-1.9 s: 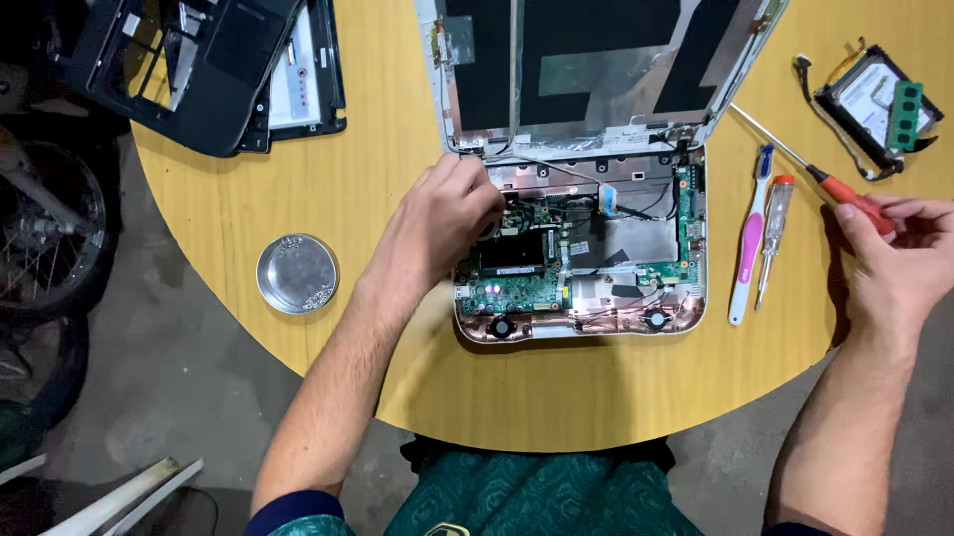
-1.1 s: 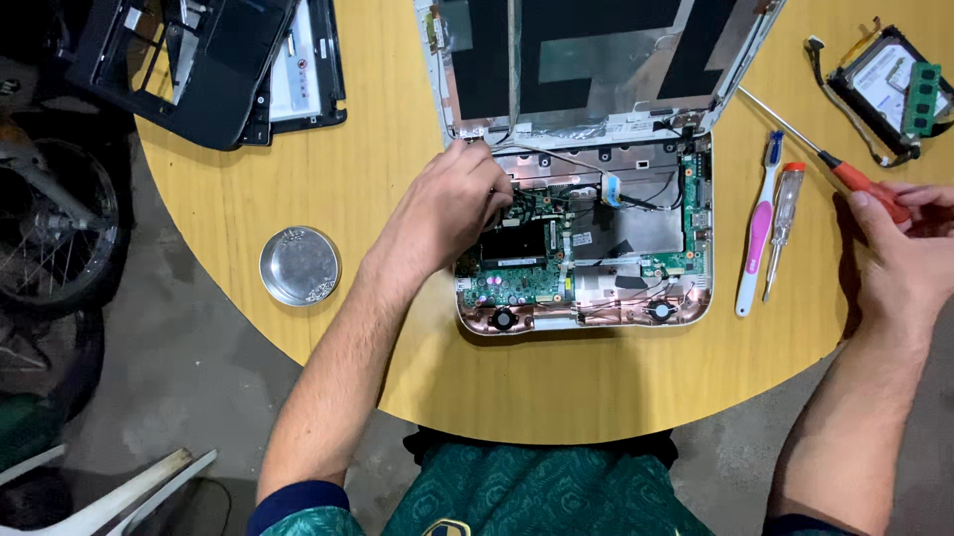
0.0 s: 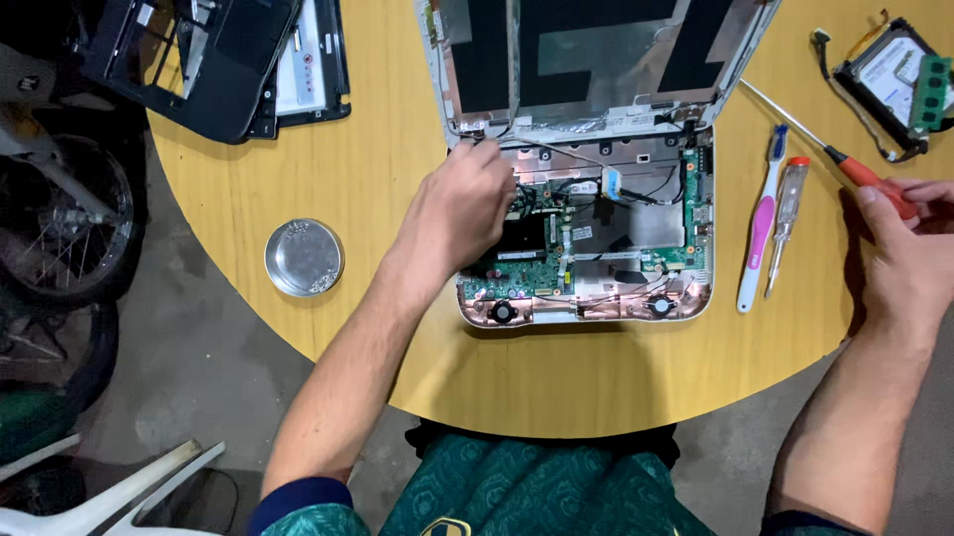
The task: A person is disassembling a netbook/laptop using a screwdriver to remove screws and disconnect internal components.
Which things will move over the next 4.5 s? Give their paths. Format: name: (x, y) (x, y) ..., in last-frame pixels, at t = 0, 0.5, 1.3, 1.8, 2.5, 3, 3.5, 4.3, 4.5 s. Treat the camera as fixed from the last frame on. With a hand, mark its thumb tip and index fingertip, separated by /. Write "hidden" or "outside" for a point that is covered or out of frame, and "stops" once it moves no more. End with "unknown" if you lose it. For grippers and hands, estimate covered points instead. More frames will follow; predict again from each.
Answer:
left hand: (501, 177)/(493, 196) (473, 227)/(501, 200) (505, 189)/(493, 195) (505, 189)/(496, 196) (508, 204)/(503, 200) (513, 198)/(505, 200) (511, 195)/(505, 198) (495, 204)/(495, 189) (519, 234)/(500, 203)
right hand: (863, 187)/(902, 194) (844, 189)/(893, 199) (839, 190)/(890, 198) (842, 189)/(893, 198) (844, 187)/(892, 196) (847, 190)/(894, 202) (845, 189)/(888, 199) (846, 188)/(889, 199) (878, 184)/(899, 201)

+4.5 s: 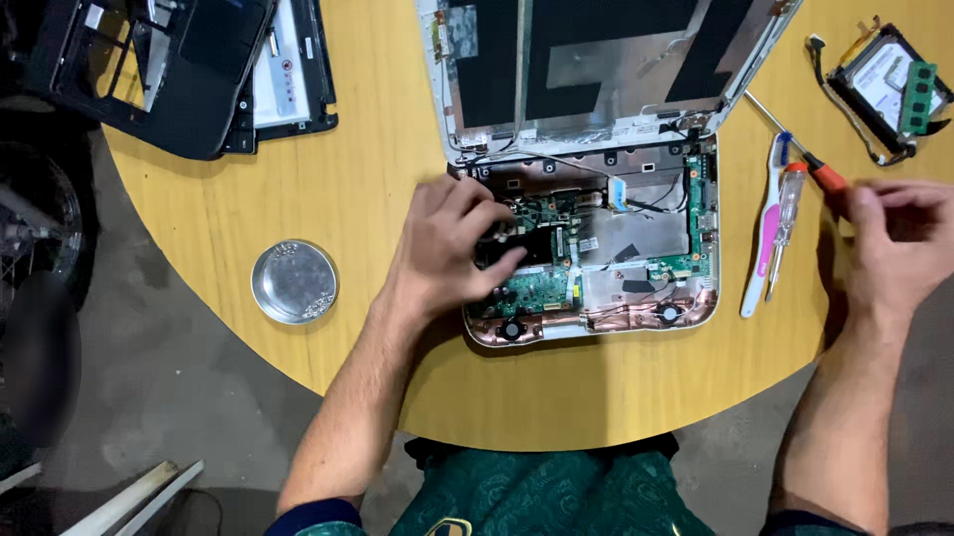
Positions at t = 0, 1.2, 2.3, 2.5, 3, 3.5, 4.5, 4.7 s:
left hand: (524, 250)/(503, 219) (499, 255)/(507, 243) (492, 256)/(498, 248) (495, 255)/(499, 247) (498, 251)/(500, 247) stops
right hand: (866, 187)/(886, 204) (523, 245)/(532, 228) (522, 245)/(529, 236) stops

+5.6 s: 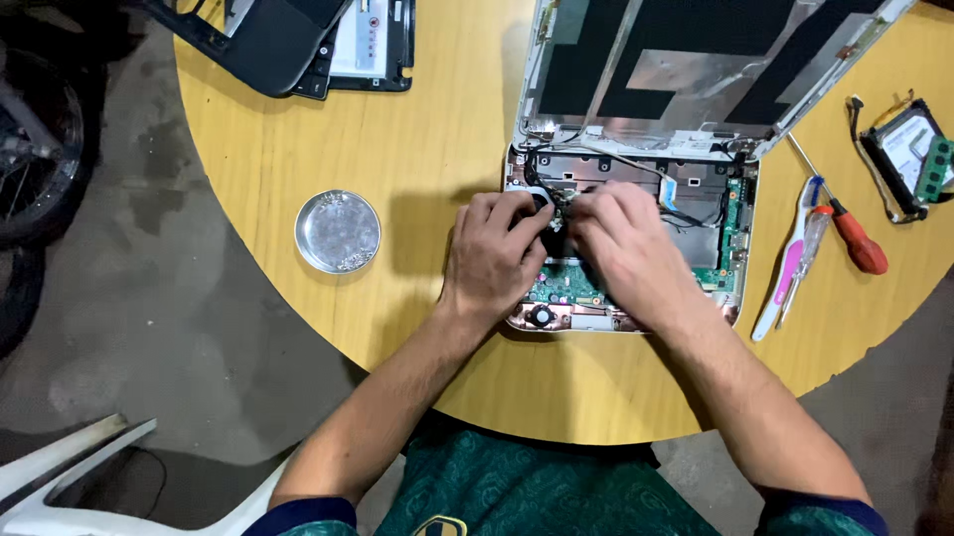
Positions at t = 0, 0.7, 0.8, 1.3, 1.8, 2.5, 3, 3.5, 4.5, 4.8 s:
left hand: (534, 235)/(549, 211) (549, 245)/(545, 214) (557, 236)/(548, 210) (583, 203)/(588, 174) (584, 208)/(578, 195) (621, 221)/(619, 190) (572, 154)/(581, 156) (556, 154)/(568, 160) (542, 150)/(556, 147) (544, 150)/(558, 149)
right hand: (563, 231)/(572, 229) (596, 193)/(599, 189) (584, 195)/(588, 175) (643, 195)/(634, 197) (633, 215)/(635, 206) (680, 184)/(691, 174) (745, 172)/(766, 161) (767, 167)/(782, 151) (642, 356)/(630, 346) (658, 349)/(644, 334)

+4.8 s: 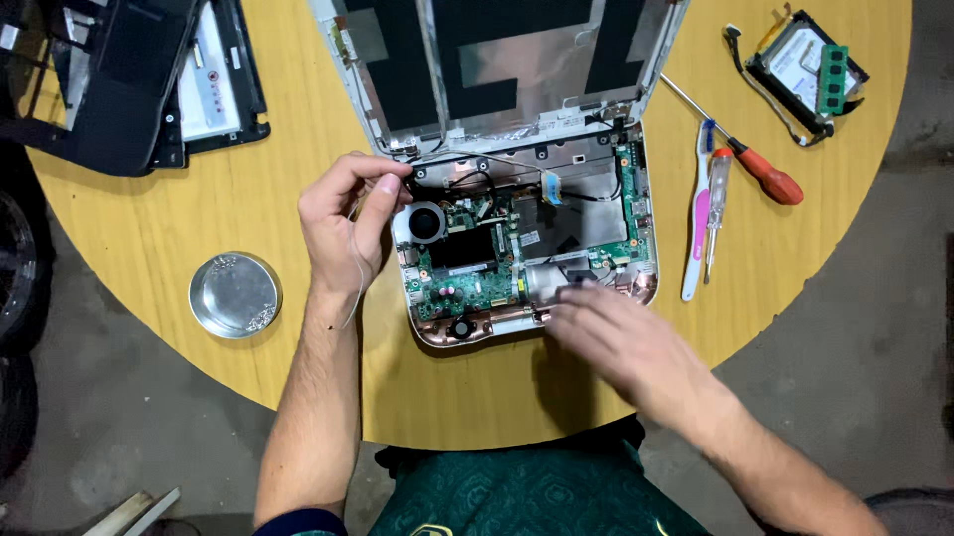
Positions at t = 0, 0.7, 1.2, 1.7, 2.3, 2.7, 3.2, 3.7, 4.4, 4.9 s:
left hand: (393, 174)/(409, 169) (401, 178)/(417, 173) (404, 179)/(420, 175) (403, 181)/(419, 177) (464, 231)/(458, 215) (480, 261)/(458, 151) (487, 229)/(490, 205) (410, 198)/(427, 197) (422, 195)/(441, 193) (449, 209)/(473, 210)
right hand: (571, 339)/(554, 328) (564, 334)/(548, 322) (551, 294)/(548, 282) (567, 258)/(558, 264) (663, 236)/(654, 236) (625, 264)/(627, 255) (682, 261)/(686, 259) (551, 341)/(541, 332) (625, 294)/(627, 290) (631, 333)/(639, 321)

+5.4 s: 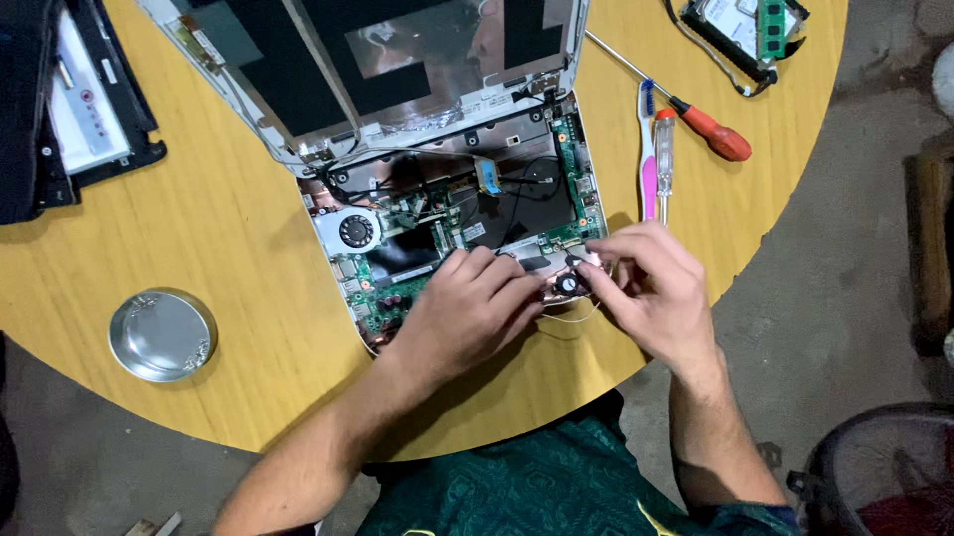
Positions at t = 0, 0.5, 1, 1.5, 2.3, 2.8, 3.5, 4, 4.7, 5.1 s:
short black cable with white connector: (519, 180) (519, 180) (519, 180) (521, 186) (521, 199) (519, 203) (518, 201) (520, 197) (465, 208) (436, 203)
left hand: (538, 302)/(536, 285) (534, 336)/(532, 318) (538, 329)/(519, 328) (518, 352)/(519, 327) (516, 347)/(518, 326) (515, 346)/(519, 324) (513, 346)/(515, 328) (514, 345)/(518, 325) (512, 341)/(518, 319) (416, 225)/(414, 214)
right hand: (583, 265)/(589, 248) (599, 292)/(573, 290) (554, 194)/(555, 162) (543, 182)/(536, 179) (546, 198)/(535, 195) (546, 205)/(544, 203) (541, 203)/(544, 197) (533, 199)/(532, 198) (465, 216)/(465, 206) (443, 206)/(441, 198)

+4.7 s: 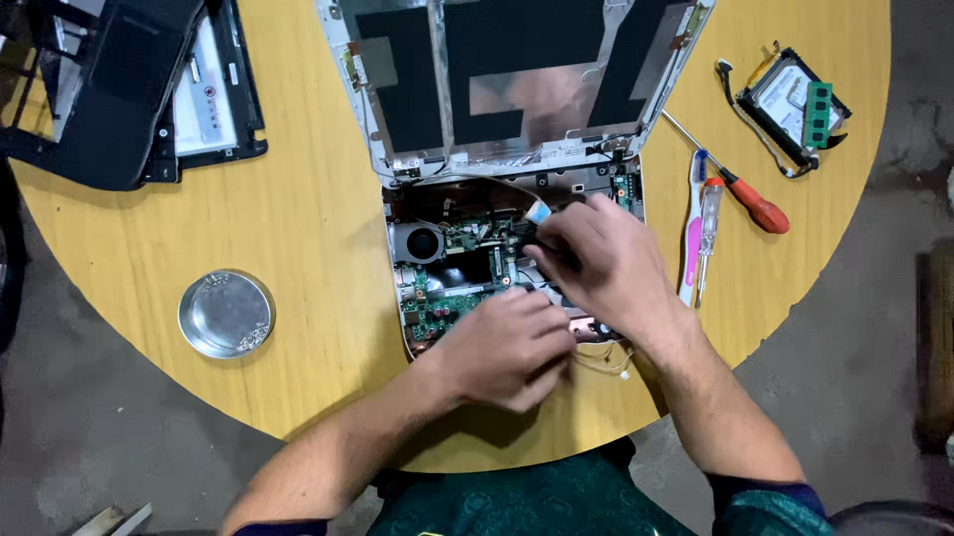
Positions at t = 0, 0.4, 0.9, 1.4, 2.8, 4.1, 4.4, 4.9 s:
short black cable with white connector: (534, 238) (506, 230) (493, 231) (491, 228) (694, 250) hidden (700, 79) (805, 81)
left hand: (561, 367)/(567, 347) (483, 247)/(485, 236) (487, 240)/(481, 240) (483, 235)/(477, 242) (444, 213)/(427, 206) (454, 264)/(470, 191) (615, 217)/(607, 193) (647, 181)/(626, 181)
right hand: (533, 245)/(538, 236) (515, 233)/(515, 226) (504, 230)/(500, 218) (501, 234)/(498, 219) (722, 265)/(726, 260) (664, 50)/(680, 48) (728, 33)/(759, 28) (730, 105)/(804, 48)

